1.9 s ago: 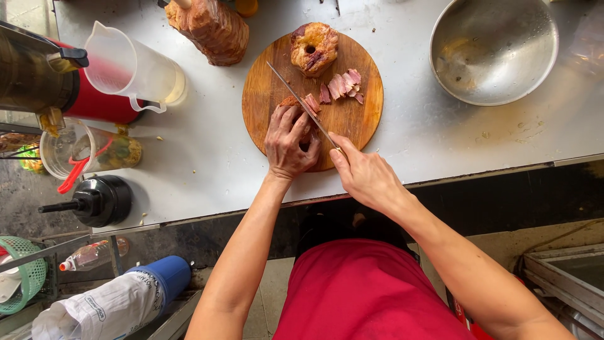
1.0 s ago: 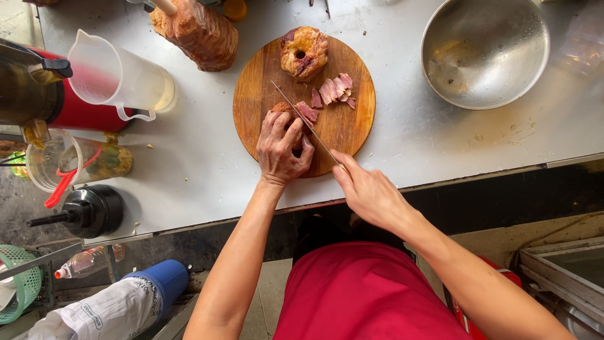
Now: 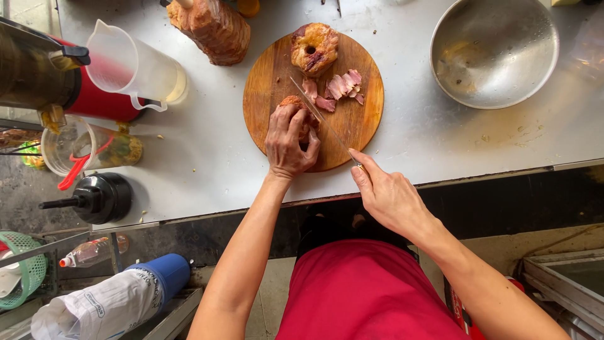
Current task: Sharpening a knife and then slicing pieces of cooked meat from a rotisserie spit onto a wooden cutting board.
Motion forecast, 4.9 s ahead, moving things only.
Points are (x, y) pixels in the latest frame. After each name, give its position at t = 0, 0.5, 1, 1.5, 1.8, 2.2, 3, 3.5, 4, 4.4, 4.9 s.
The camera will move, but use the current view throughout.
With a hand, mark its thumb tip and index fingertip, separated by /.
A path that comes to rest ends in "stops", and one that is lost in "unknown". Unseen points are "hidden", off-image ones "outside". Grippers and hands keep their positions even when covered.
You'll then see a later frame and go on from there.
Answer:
long kitchen knife: (330, 130) (320, 131) (307, 110) (319, 128) (311, 117) (314, 121) (320, 129) (311, 119) (328, 138) (324, 134) (331, 140)
right hand: (355, 169)/(355, 150) (345, 170)/(344, 149) (332, 150)/(332, 133) (339, 161)/(338, 142) (332, 154)/(331, 138) (336, 156)/(333, 141) (343, 169)/(344, 147) (340, 160)/(339, 139) (348, 168)/(344, 148) stops

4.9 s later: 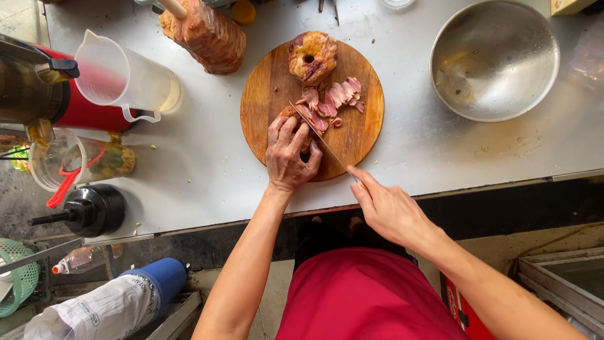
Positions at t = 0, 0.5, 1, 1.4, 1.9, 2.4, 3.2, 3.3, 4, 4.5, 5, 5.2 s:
long kitchen knife: (332, 153) (317, 138) (353, 138) (323, 139) (337, 161) (329, 147) (331, 150) (317, 130) (333, 152) (322, 141) (311, 130) (337, 164)
left hand: (312, 144)/(306, 122) (313, 142)/(306, 123) (312, 147)/(308, 129) (309, 128)/(293, 112) (308, 123)/(296, 114) (308, 127)/(297, 112) (305, 129)/(297, 115) (304, 128)/(297, 116) (304, 127)/(299, 115) stops
right hand: (351, 181)/(347, 160) (342, 172)/(339, 153) (367, 169)/(366, 148) (347, 180)/(347, 156) (357, 198)/(356, 172) (350, 183)/(348, 160) (351, 181)/(347, 160) (340, 166)/(337, 146) (358, 187)/(353, 167) (347, 183)/(347, 160) (336, 173)/(337, 150) (358, 202)/(356, 177)

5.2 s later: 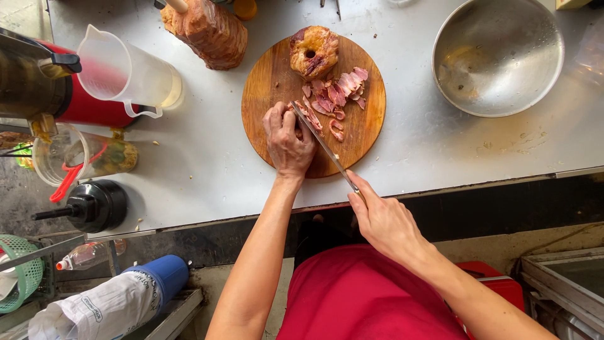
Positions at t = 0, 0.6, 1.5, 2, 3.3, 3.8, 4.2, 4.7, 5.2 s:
long kitchen knife: (333, 157) (304, 114) (320, 133) (317, 129) (317, 130) (309, 120) (317, 134) (318, 142) (309, 127)
right hand: (353, 196)/(352, 171) (328, 154)/(328, 134) (341, 167)/(340, 148) (339, 172)/(341, 148) (337, 168)/(337, 148) (330, 157)/(329, 139) (340, 171)/(339, 152) (342, 183)/(343, 160) (332, 170)/(333, 147)

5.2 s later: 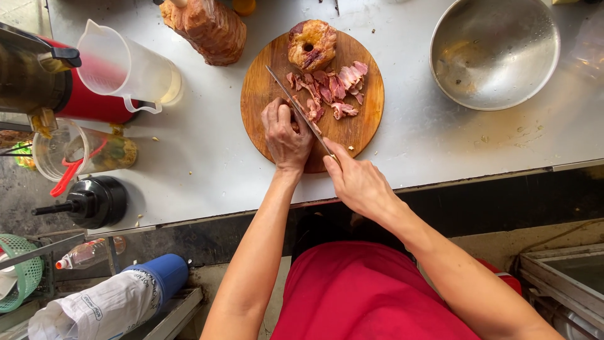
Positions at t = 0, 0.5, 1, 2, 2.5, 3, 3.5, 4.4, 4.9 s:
long kitchen knife: (308, 121) (323, 143) (328, 148) (331, 127) (349, 169) (318, 145) (326, 153) (327, 152) (314, 135)
right hand: (331, 163)/(331, 141) (344, 177)/(342, 156) (347, 180)/(344, 160) (350, 173)/(351, 151) (377, 207)/(373, 188) (341, 189)/(342, 166) (342, 188)/(342, 163) (344, 184)/(342, 165) (334, 173)/(333, 154)

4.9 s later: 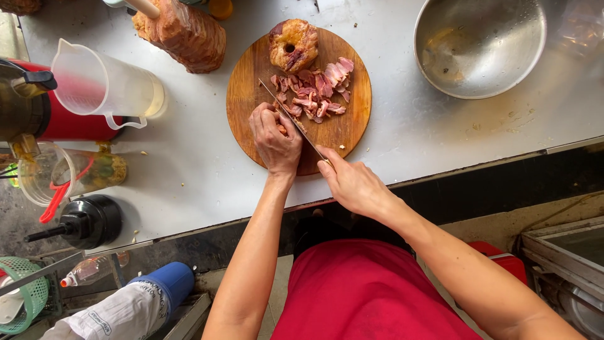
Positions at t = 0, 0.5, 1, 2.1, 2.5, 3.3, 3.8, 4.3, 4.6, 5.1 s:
long kitchen knife: (302, 131) (323, 134) (300, 135) (316, 155) (318, 160) (306, 145) (316, 154) stops
right hand: (325, 167)/(323, 149) (346, 176)/(345, 153) (322, 172)/(322, 150) (335, 186)/(333, 165) (342, 196)/(341, 174) (332, 185)/(331, 163) (335, 188)/(333, 165) stops

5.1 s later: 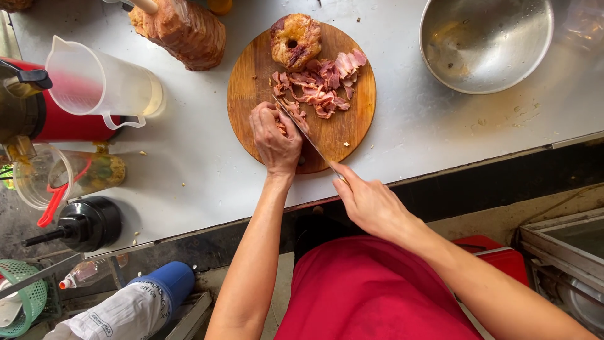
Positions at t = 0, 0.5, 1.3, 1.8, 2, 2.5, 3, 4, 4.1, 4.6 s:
long kitchen knife: (314, 146) (336, 137) (301, 136) (317, 155) (292, 122) (307, 140) (325, 160) (308, 150) (311, 156) (319, 162)
right hand: (335, 180)/(332, 159) (358, 181)/(355, 161) (324, 173)/(323, 151) (337, 186)/(333, 163) (317, 160)/(315, 142) (329, 175)/(325, 156) (348, 190)/(344, 170) (332, 189)/(331, 166) (334, 194)/(333, 171) (337, 193)/(334, 169)

